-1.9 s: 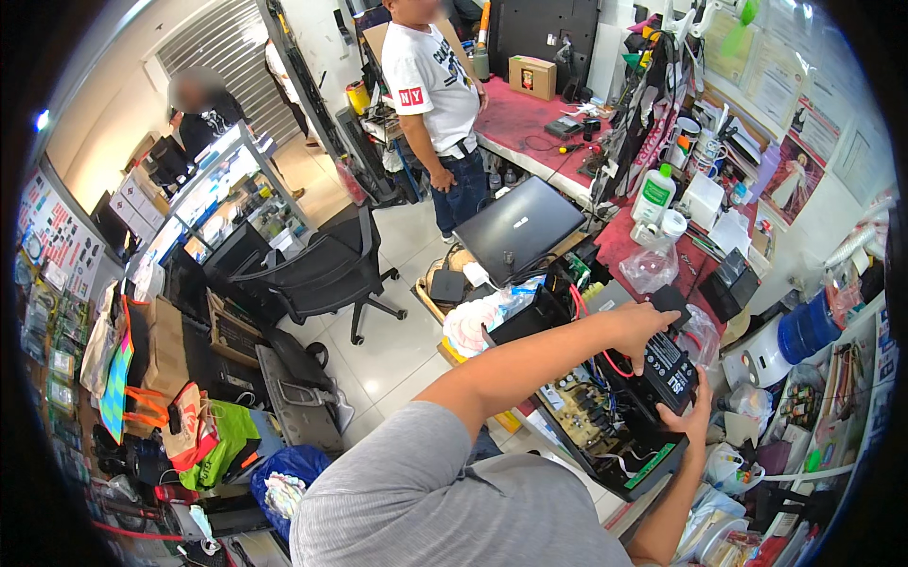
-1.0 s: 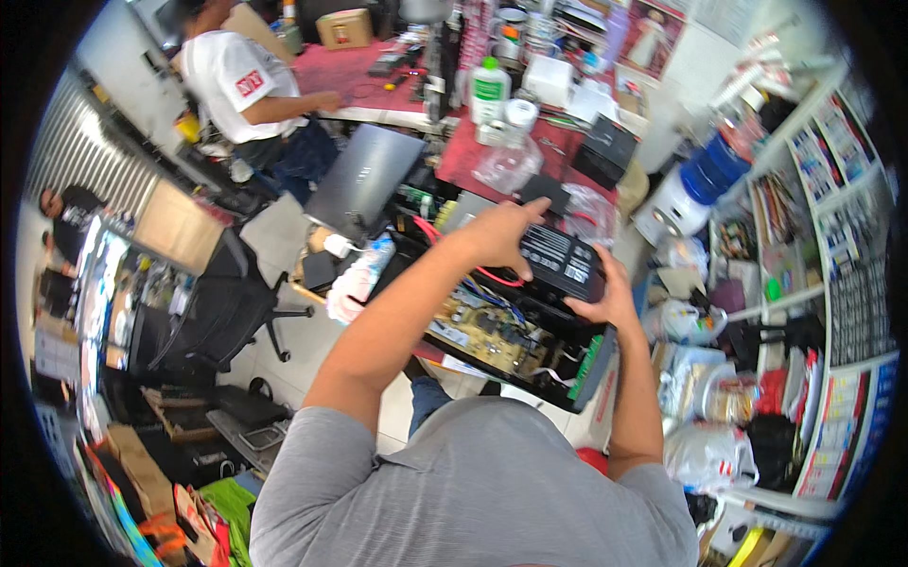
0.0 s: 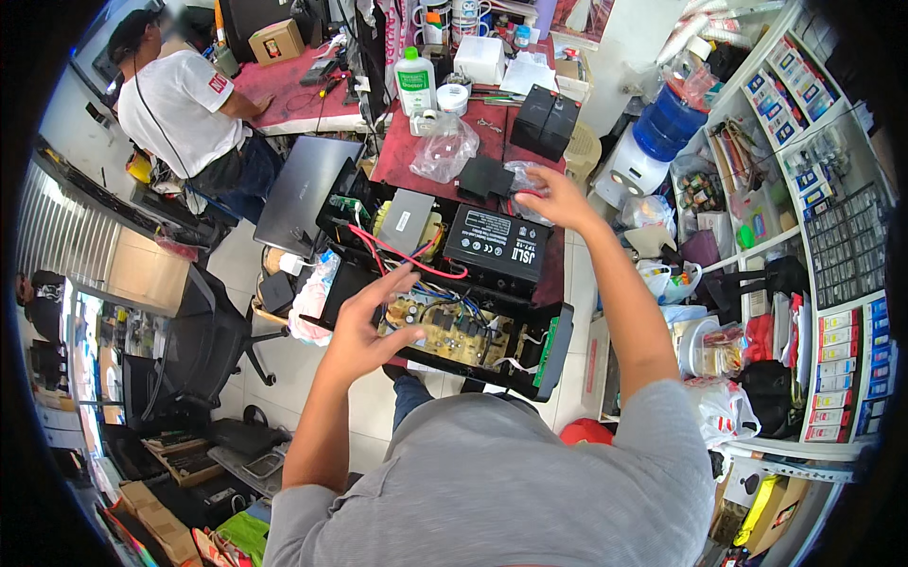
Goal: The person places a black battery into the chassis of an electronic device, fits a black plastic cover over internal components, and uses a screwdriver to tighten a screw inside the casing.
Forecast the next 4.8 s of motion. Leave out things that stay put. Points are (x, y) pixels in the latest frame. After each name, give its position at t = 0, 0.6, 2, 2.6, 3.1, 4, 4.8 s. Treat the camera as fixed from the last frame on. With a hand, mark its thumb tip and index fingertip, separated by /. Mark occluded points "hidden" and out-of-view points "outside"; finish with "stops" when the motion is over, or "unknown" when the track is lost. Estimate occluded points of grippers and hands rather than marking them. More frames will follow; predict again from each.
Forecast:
black plastic cover: (485, 177) (480, 176) (513, 245) stops
left hand: (424, 333)/(406, 263) (380, 385)/(353, 346) (422, 355)/(411, 310) (434, 356)/(425, 309) (467, 276)/(478, 230) (468, 270)/(488, 240) (484, 271)/(495, 242)
right hand: (517, 202)/(527, 170) (491, 193)/(506, 167) (531, 276)/(539, 225) (538, 277)/(538, 229) (532, 271)/(537, 225) (537, 281)/(535, 231) (536, 271)/(539, 227)

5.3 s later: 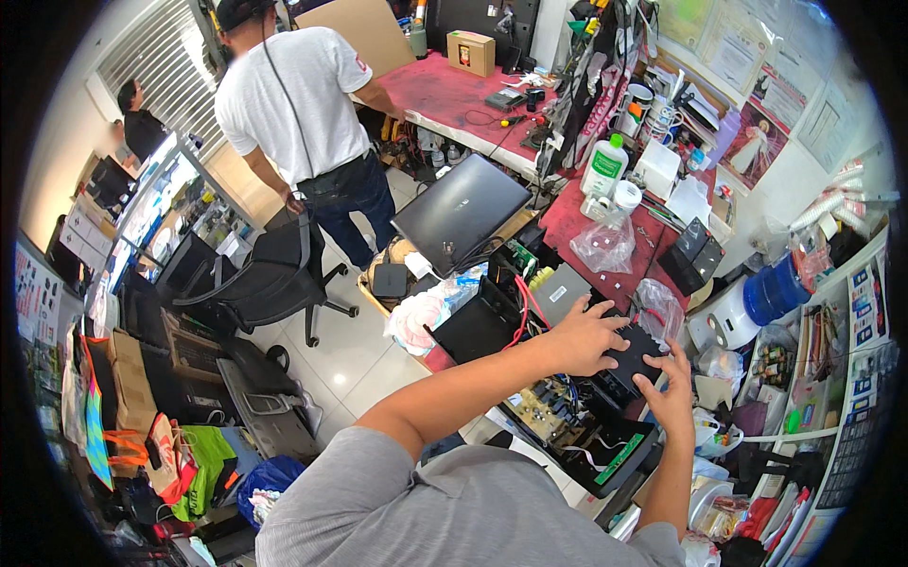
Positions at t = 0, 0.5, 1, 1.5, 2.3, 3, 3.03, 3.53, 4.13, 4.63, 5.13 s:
left hand: (607, 369)/(622, 347) (616, 375)/(632, 339) (562, 414)/(574, 369) (483, 475)/(488, 443) (461, 441)/(453, 419) (490, 463)/(472, 448) (491, 463)/(473, 449) (467, 473)/(453, 459) (393, 520)/(376, 504) (365, 475)/(352, 457) (364, 353)/(365, 330)
right hand: (636, 382)/(648, 361) (644, 371)/(653, 352) (668, 399)/(674, 386) (653, 454)/(662, 441) (656, 402)/(660, 387) (656, 359)/(656, 349) (656, 360)/(656, 349) (657, 363)/(655, 359) (583, 502)/(589, 503) (451, 428)/(456, 415) (402, 343)/(421, 311)

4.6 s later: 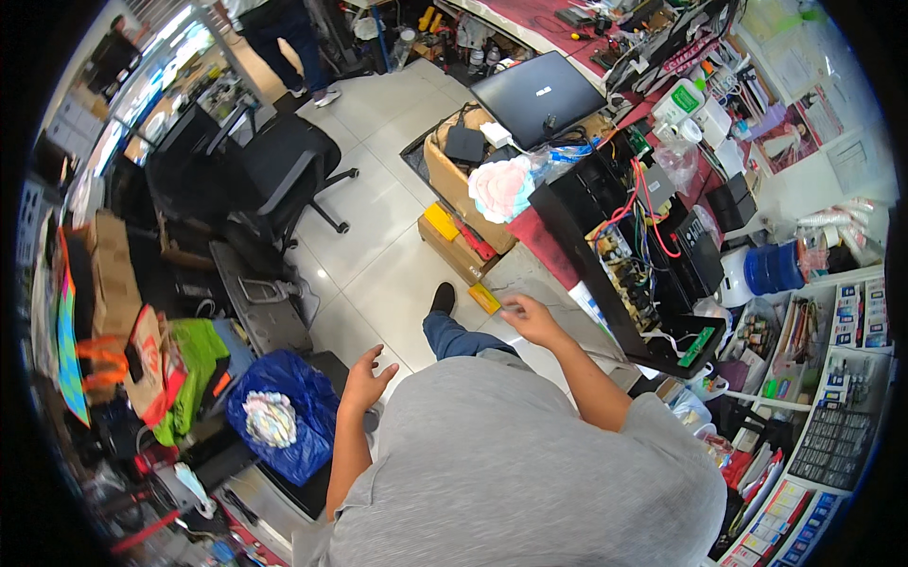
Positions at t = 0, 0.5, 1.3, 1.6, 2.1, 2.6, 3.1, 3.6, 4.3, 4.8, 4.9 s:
pink and pastel cloth rag: (501, 189) (500, 179) (460, 179) (452, 180) (467, 184) (462, 163) (476, 138) (480, 139) (509, 167) stops
left hand: (398, 367)/(380, 346) (430, 217)/(429, 194) (435, 191)/(463, 182) (426, 198)/(452, 196) (456, 195)/(461, 196) (450, 183)/(465, 176) (455, 154)/(451, 154) (461, 151)/(457, 154) (474, 165)/(489, 160) (474, 180)/(493, 174) (469, 197)/(490, 190)
right hand: (501, 315)/(504, 303) (470, 212)/(497, 182) (478, 207)/(477, 207) (448, 200)/(466, 190) (465, 209)/(477, 203) (471, 181)/(483, 178) (494, 210)/(534, 224) (486, 209)/(537, 215) (476, 217)/(510, 217) (466, 256)/(478, 253) (468, 271)/(479, 268)

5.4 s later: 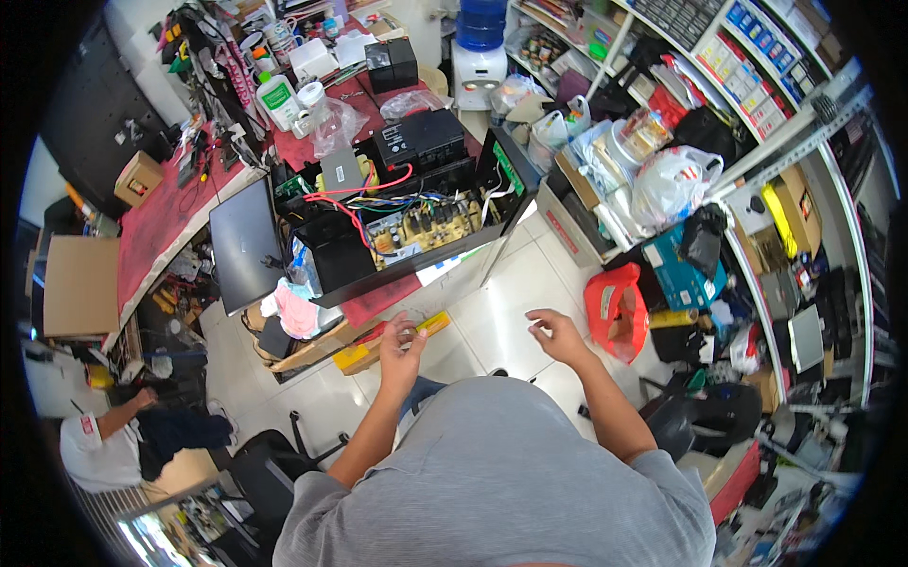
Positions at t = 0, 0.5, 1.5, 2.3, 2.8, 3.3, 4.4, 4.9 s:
black and yellow screwdriver: hidden hidden hidden (385, 73) (374, 51) (367, 16) (360, 23) (359, 28)
left hand: (424, 331)/(405, 311) (449, 219)/(437, 200) (488, 235)/(462, 225) (474, 161)/(443, 167) (477, 101)/(454, 100) (485, 80)/(464, 82) (480, 80)/(458, 85) (473, 78)/(452, 81)
right hand: (531, 328)/(528, 315) (576, 221)/(572, 209) (454, 66)/(448, 63) (387, 77)/(386, 75) (381, 43)/(378, 42) (374, 2)/(366, 1) (362, 8)/(352, 6) (359, 14)/(351, 13)

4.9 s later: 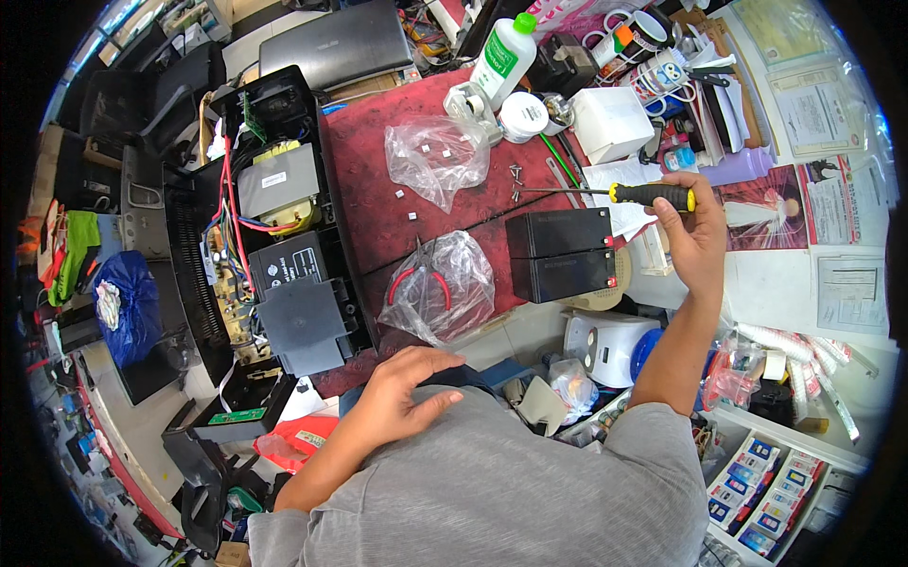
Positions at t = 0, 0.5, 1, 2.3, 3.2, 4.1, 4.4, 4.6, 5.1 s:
black and yellow screwdriver: (627, 194) (645, 205) (685, 269) (680, 422) (76, 422) (117, 337) (119, 339) (119, 347) (130, 354)
small metal screw: (516, 190) (508, 195) (479, 260) (390, 401) (241, 303) (261, 287) (262, 287) (262, 289) (266, 293)
left hand: (459, 396)/(461, 361) (460, 303)/(449, 265) (458, 253)/(482, 242) (370, 386)/(394, 375) (248, 313)/(257, 285) (273, 290)/(286, 273) stops
right hand: (658, 196)/(665, 180) (680, 214)/(688, 193) (743, 282)/(741, 251) (771, 473)/(810, 370) unknown

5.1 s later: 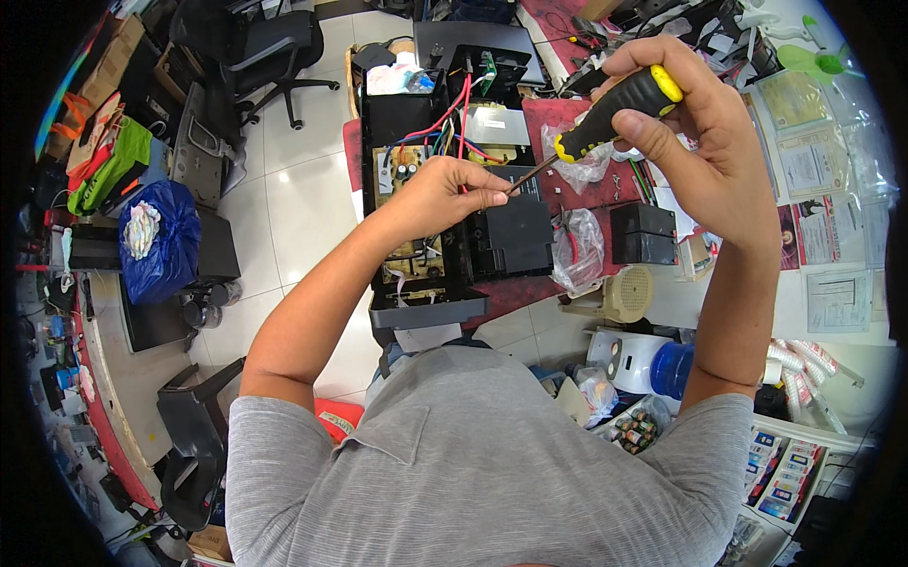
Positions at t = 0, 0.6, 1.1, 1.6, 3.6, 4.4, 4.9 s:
black and yellow screwdriver: (583, 135) (585, 139) (587, 143) (584, 141) (580, 129) (569, 107) (557, 114)
right hand: (622, 117)/(612, 74) (626, 123)/(617, 82) (625, 130)/(617, 84) (622, 126)/(612, 79) (555, 128)/(588, 52) (549, 118)/(579, 47) (544, 120)/(576, 57)

